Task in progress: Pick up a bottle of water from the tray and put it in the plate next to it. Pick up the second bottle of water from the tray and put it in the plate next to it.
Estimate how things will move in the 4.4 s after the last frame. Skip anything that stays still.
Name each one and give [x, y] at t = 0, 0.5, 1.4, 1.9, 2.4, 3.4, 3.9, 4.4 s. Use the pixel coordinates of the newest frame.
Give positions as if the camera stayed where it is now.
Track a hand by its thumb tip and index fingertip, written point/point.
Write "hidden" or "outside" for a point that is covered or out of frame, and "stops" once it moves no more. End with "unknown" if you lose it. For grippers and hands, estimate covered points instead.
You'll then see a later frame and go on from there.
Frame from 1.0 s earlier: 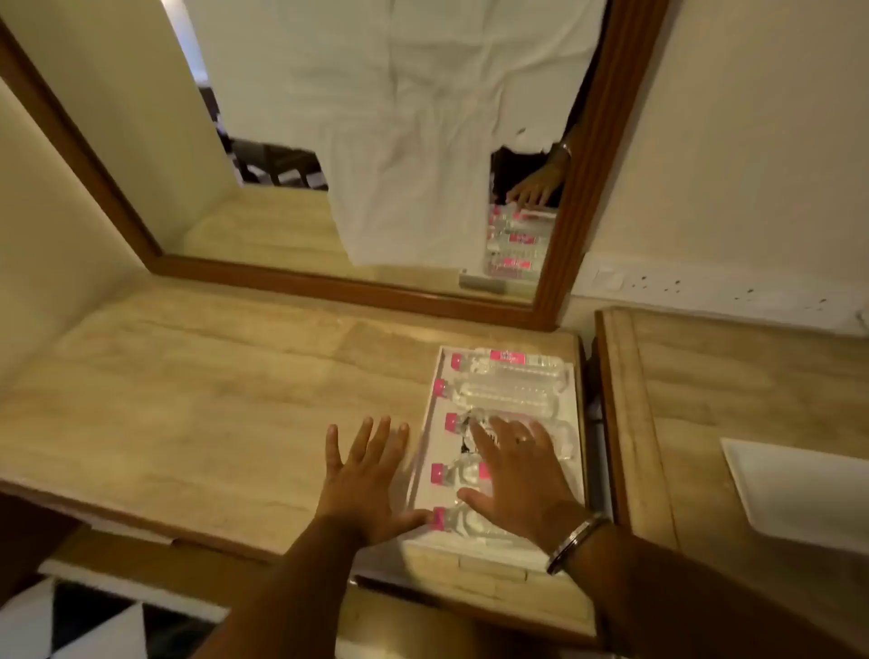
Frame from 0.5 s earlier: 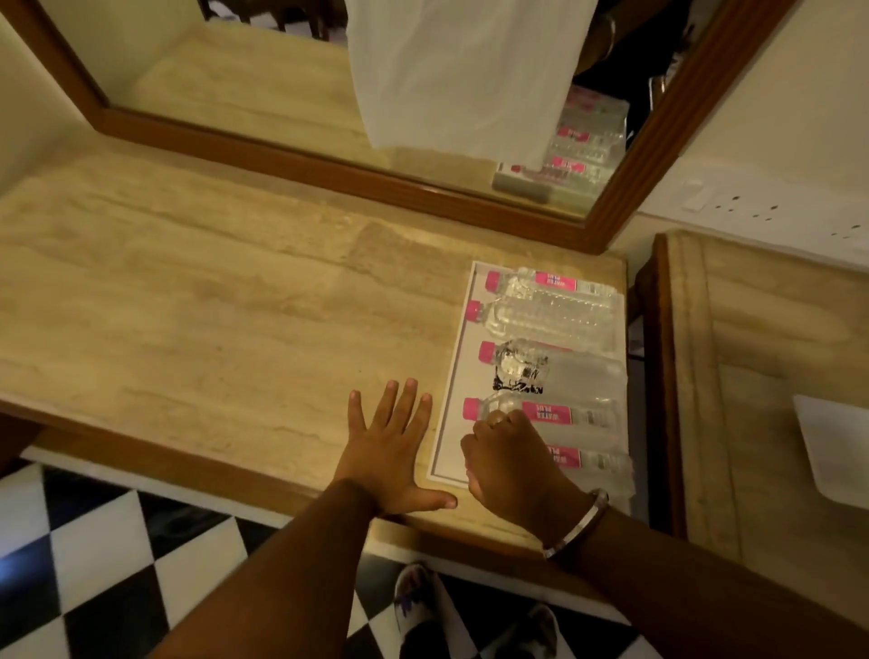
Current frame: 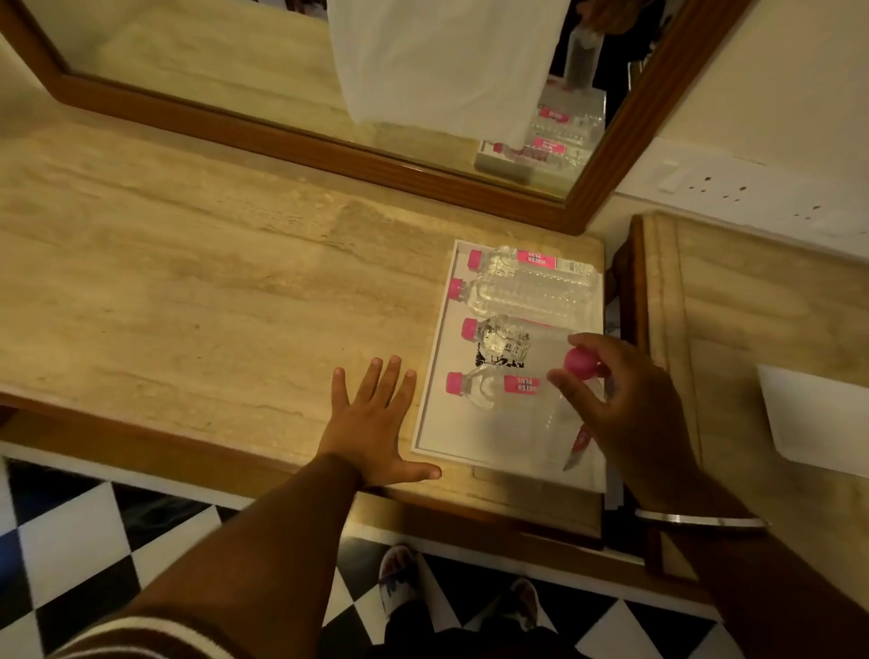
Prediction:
clear water bottle with pink cap and label: [573, 414] [581, 442] outside outside outside outside stops
left hand: [439, 468]/[406, 372] [440, 462]/[406, 366] [731, 477]/[693, 339] [843, 531]/[774, 416] [828, 527]/[763, 415] [640, 474]/[586, 366] [420, 453]/[378, 341] [425, 469]/[405, 375]
right hand: [551, 375]/[572, 337] [577, 411]/[608, 377] outside outside outside [841, 398]/outside [503, 368]/[530, 270] [462, 385]/[463, 383]

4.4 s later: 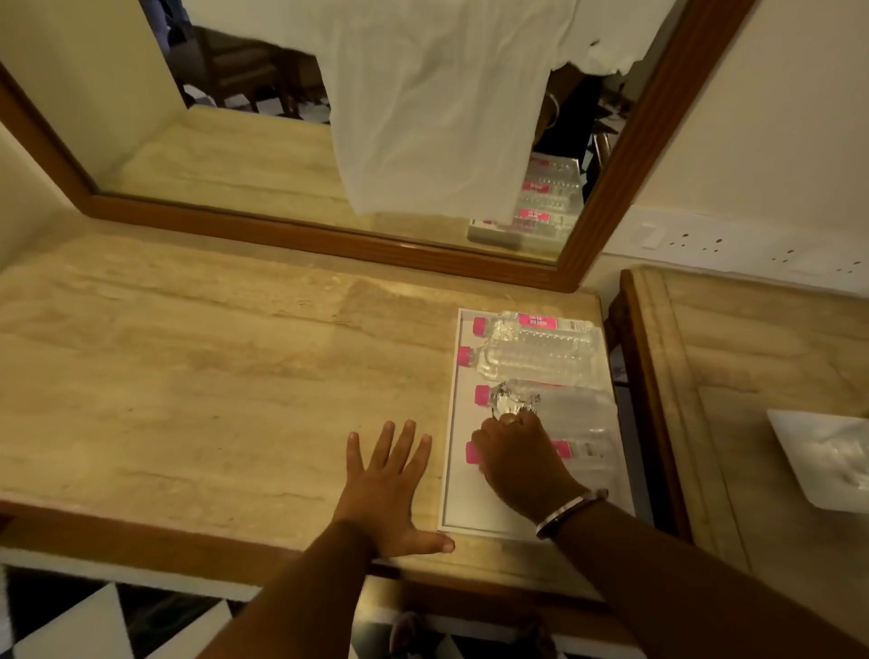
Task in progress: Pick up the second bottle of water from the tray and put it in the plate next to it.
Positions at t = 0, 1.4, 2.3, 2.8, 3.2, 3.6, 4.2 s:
clear water bottle with pink cap and label: [853, 452] [853, 452] [853, 452] [853, 452] [853, 452] [863, 429] [857, 427]
clear water bottle with pink cap and label: [546, 454] [661, 467] outside outside outside outside outside
left hand: [454, 546]/[424, 446] [483, 547]/[438, 424] outside/[808, 464] outside/[775, 460] outside/[778, 458] outside/[861, 436] outside
right hand: [483, 454]/[484, 451] [701, 452]/[722, 435] outside outside outside outside outside

